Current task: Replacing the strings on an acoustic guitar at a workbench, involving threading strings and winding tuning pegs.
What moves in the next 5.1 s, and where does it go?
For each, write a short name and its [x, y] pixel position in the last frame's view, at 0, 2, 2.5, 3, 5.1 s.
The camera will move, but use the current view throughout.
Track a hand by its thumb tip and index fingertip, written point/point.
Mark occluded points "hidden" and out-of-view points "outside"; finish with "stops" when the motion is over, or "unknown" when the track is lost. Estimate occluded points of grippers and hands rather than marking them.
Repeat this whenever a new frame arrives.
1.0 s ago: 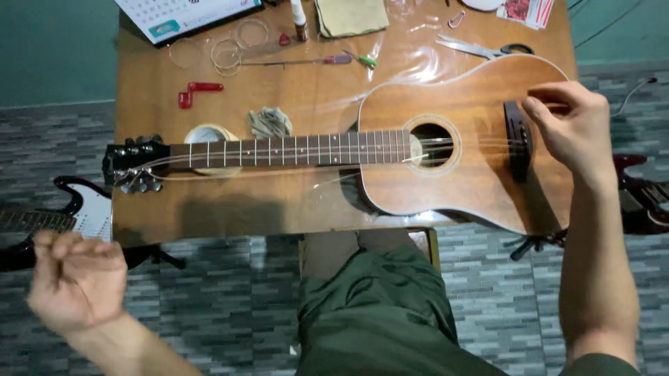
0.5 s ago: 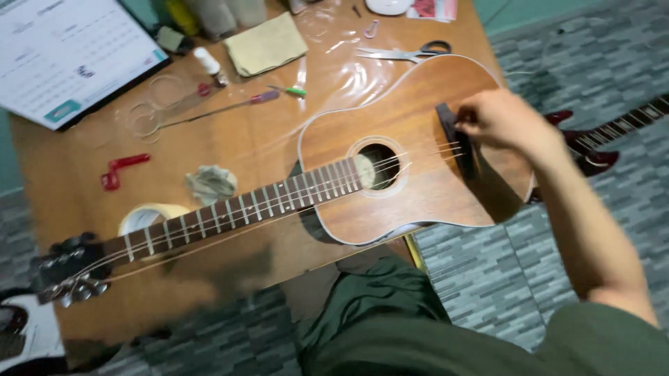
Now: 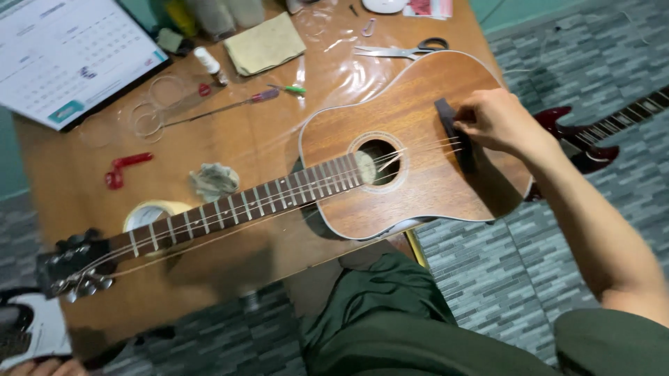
thin metal guitar string: [256, 167] [256, 179] [256, 181] [254, 186] [223, 193]
black bridge pin: hidden [456, 117] [459, 120] [455, 112] [350, 7]
right hand: [458, 124]/[462, 123] [461, 123]/[470, 129] [466, 131]/[472, 139] [457, 117]/[456, 110] [371, 37]/[369, 40]

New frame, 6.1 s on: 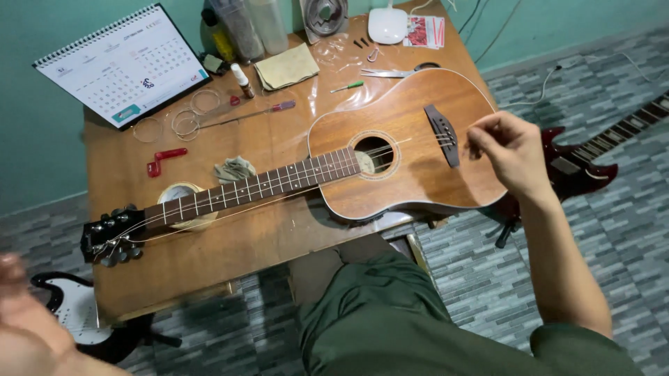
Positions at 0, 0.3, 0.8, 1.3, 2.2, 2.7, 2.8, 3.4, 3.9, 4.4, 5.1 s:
thin metal guitar string: [267, 194] [295, 268] [328, 279] [348, 259] [344, 259] [356, 273] [355, 278] [361, 255] [361, 252] [365, 263] [371, 260]
left hand: outside outside [318, 265]/[315, 263] [343, 255]/[340, 251] [296, 287]/[299, 261] [352, 289]/[353, 268] [355, 293]/[355, 324] [346, 264]/[374, 264] [312, 248]/[332, 254] [366, 276]/[365, 278] [364, 266]/[364, 258]
right hand: [468, 132]/[471, 135] [453, 213]/[452, 212] [344, 292]/[328, 246] [352, 266]/[349, 255] [394, 233]/[383, 240] [370, 273]/[363, 267] [357, 274]/[356, 267] [376, 274]/[370, 248] [405, 248]/[405, 241] [381, 254]/[361, 251] [391, 240]/[385, 257]

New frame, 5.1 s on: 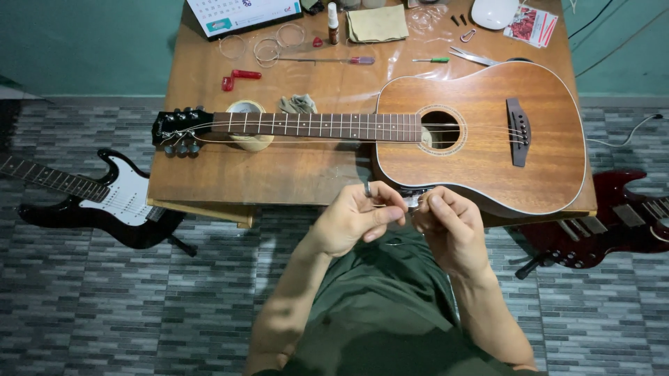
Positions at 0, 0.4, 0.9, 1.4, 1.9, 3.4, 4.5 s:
thin metal guitar string: [409, 209] [406, 211] [414, 204] [396, 195] [403, 197] [402, 200] [408, 207]
left hand: [401, 211]/[403, 205] [391, 205]/[398, 205] [416, 226]/[416, 207] [375, 182]/[377, 184] [399, 193]/[401, 193] [382, 194]/[384, 186] [407, 216]/[388, 206]
right hand: [434, 197]/[423, 211] [414, 214]/[411, 225] [429, 205]/[416, 216] [429, 201]/[422, 207] [408, 203]/[403, 188] [433, 204]/[426, 201] [441, 206]/[437, 200]

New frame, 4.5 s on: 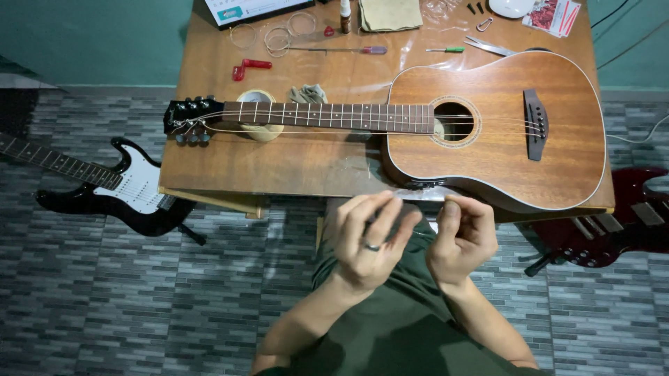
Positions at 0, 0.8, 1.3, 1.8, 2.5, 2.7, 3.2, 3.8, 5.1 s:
thin metal guitar string: [420, 201] [412, 193] [415, 194] [420, 204] [401, 183] [394, 186] [413, 201] [415, 189] [408, 200]
left hand: [419, 210]/[401, 199] [400, 196]/[391, 172] [402, 199]/[414, 193] [399, 204]/[414, 210] [366, 160]/[377, 179] [343, 155]/[359, 176] [421, 178]/[414, 211] [400, 180]/[402, 204] [405, 191]/[414, 197]
right hand: [454, 201]/[450, 195] [431, 194]/[426, 188] [432, 200]/[429, 195] [442, 198]/[433, 195] [431, 183]/[422, 177] [419, 197]/[409, 188] [416, 224]/[410, 225] [435, 188]/[426, 187] [413, 232]/[402, 225]

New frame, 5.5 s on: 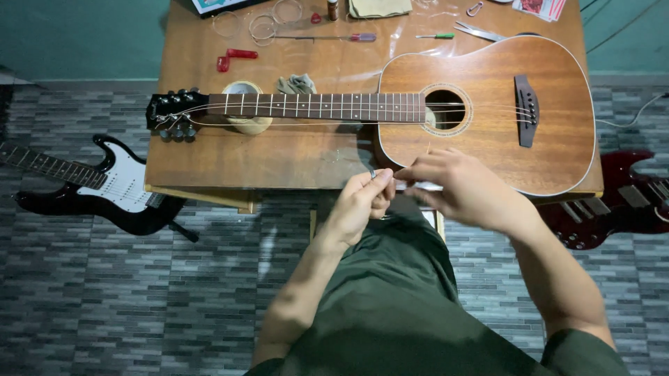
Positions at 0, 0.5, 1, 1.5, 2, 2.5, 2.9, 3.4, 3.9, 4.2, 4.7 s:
left hand: [389, 171]/[394, 194] [362, 156]/[368, 179] [366, 162]/[376, 177] [374, 171]/[375, 191] [375, 170]/[375, 192] [372, 167]/[370, 187] [372, 168]/[373, 189] [374, 169]/[377, 190] [372, 171]/[372, 190] [366, 169]/[369, 188] [371, 177]/[381, 198]
right hand: [407, 193]/[403, 185] [399, 181]/[400, 172] [416, 171]/[409, 167] [430, 162]/[431, 152] [404, 179]/[396, 161] [414, 181]/[421, 146] [406, 176]/[416, 157] [416, 170]/[429, 152] [419, 203]/[408, 206] [437, 175]/[438, 158] [410, 175]/[424, 161]

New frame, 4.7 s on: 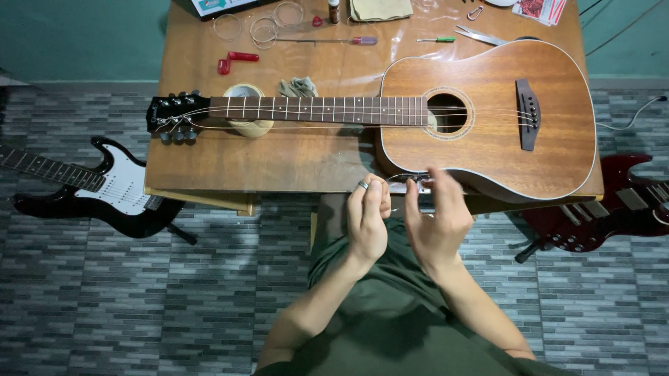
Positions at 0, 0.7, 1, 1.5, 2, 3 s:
left hand: [375, 180]/[384, 202] [385, 197]/[400, 217] [378, 193]/[392, 214] [373, 182]/[379, 202] [372, 181]/[378, 200] [374, 199]/[390, 220]
right hand: [413, 179]/[428, 165] [421, 176]/[430, 174] [415, 185]/[416, 181] [410, 216]/[419, 212] [427, 197]/[423, 194] [426, 185]/[433, 185]

